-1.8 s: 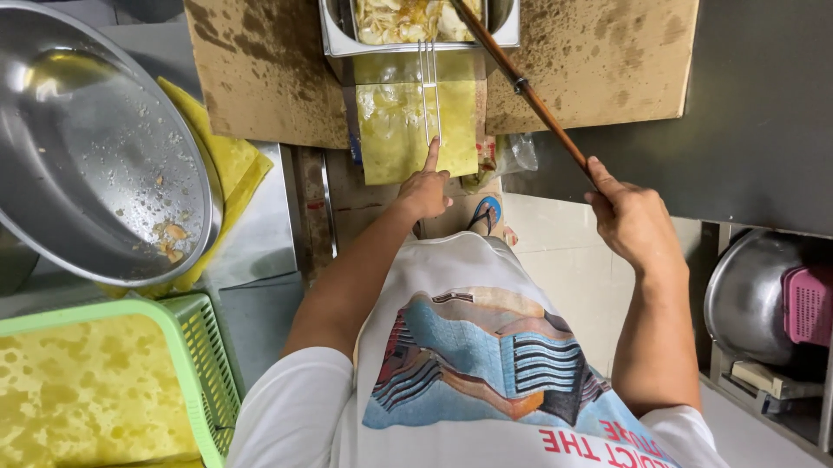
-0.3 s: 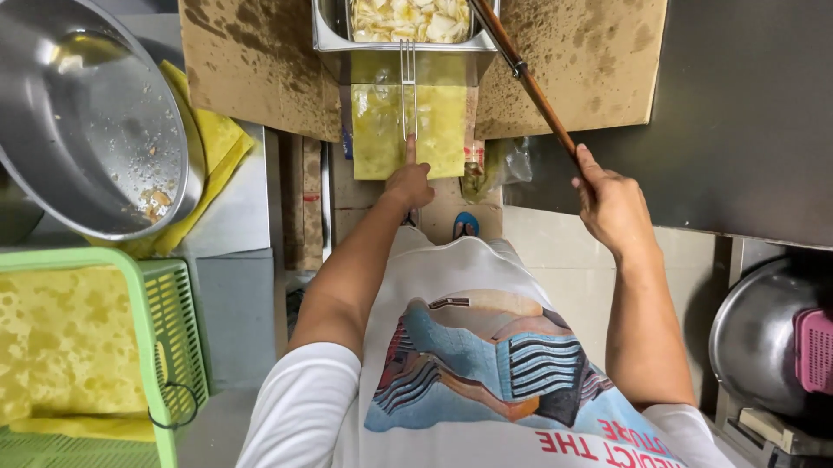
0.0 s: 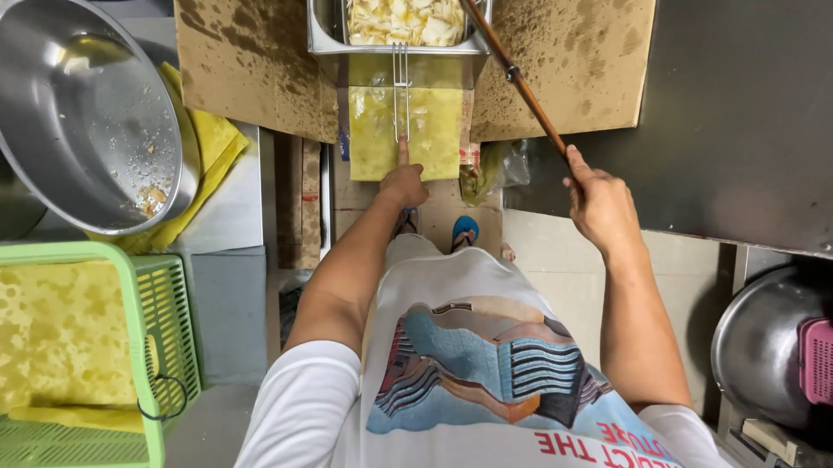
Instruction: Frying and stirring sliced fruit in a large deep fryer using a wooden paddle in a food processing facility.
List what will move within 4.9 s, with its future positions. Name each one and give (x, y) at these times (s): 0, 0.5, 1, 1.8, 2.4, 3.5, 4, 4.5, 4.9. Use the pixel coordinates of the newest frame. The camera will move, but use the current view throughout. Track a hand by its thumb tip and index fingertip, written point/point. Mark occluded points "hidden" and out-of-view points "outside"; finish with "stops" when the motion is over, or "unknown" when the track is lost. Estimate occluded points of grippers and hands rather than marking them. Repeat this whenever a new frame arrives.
long wooden-handled skimmer: (514, 74) (531, 94) (542, 134) (484, 85) (475, 79) (488, 83) (477, 105) (471, 118) (395, 112)
left hand: (429, 193)/(424, 176) (439, 201)/(427, 178) (398, 319)/(393, 333) (375, 311)/(370, 310) (335, 334)/(338, 339) (345, 323)/(347, 322) (341, 319)/(341, 317) (318, 284)/(316, 277) (169, 294)/(154, 275)
right hand: (569, 183)/(569, 152) (571, 210)/(576, 178) (573, 242)/(578, 215) (540, 190)/(544, 156) (531, 185)/(535, 148) (552, 191)/(550, 152) (519, 219)/(530, 186) (494, 228)/(493, 216) (447, 250)/(445, 234)

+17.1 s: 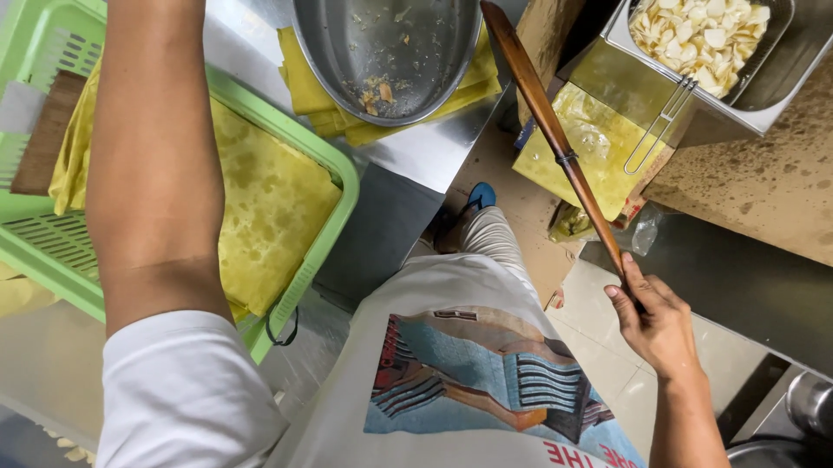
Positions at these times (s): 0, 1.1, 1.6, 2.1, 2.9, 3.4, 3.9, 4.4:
long wooden-handled skimmer: (566, 157) (552, 169) (552, 178) (540, 147) (559, 68) (664, 66) outside outside
right hand: (610, 293)/(626, 256) (601, 308)/(614, 268) (596, 316)/(611, 276) (590, 296)/(604, 256) (663, 212)/(664, 160) outside outside/(808, 42) (796, 57)/(789, 41)

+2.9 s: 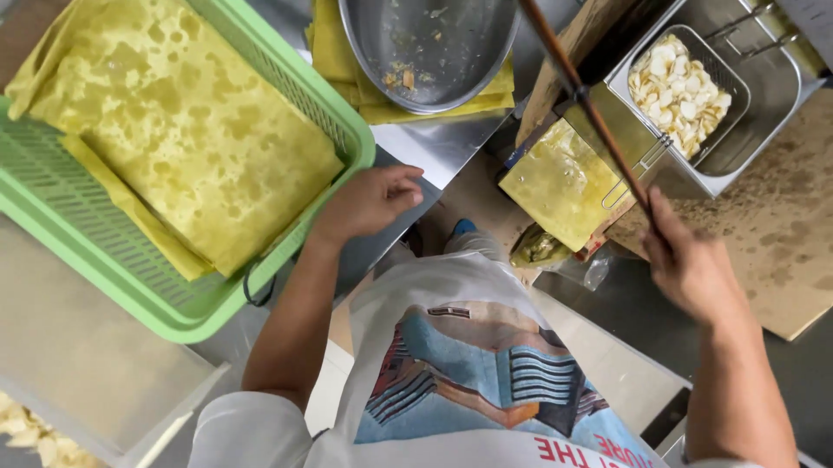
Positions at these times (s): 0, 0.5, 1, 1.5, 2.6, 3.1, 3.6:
long wooden-handled skimmer: (581, 95) (663, 116) (667, 54) (643, 15) (617, 39) hidden hidden
left hand: (418, 196)/(423, 174) (399, 220)/(391, 237) (386, 199)/(387, 221) (390, 205)/(388, 227) (390, 204)/(391, 226) (386, 202)/(385, 223) (384, 202)/(383, 225)
right hand: (645, 239)/(653, 194) (820, 250)/(821, 200) (797, 162)/(779, 120) (768, 130)/(764, 116) (757, 165)/(759, 117) unknown

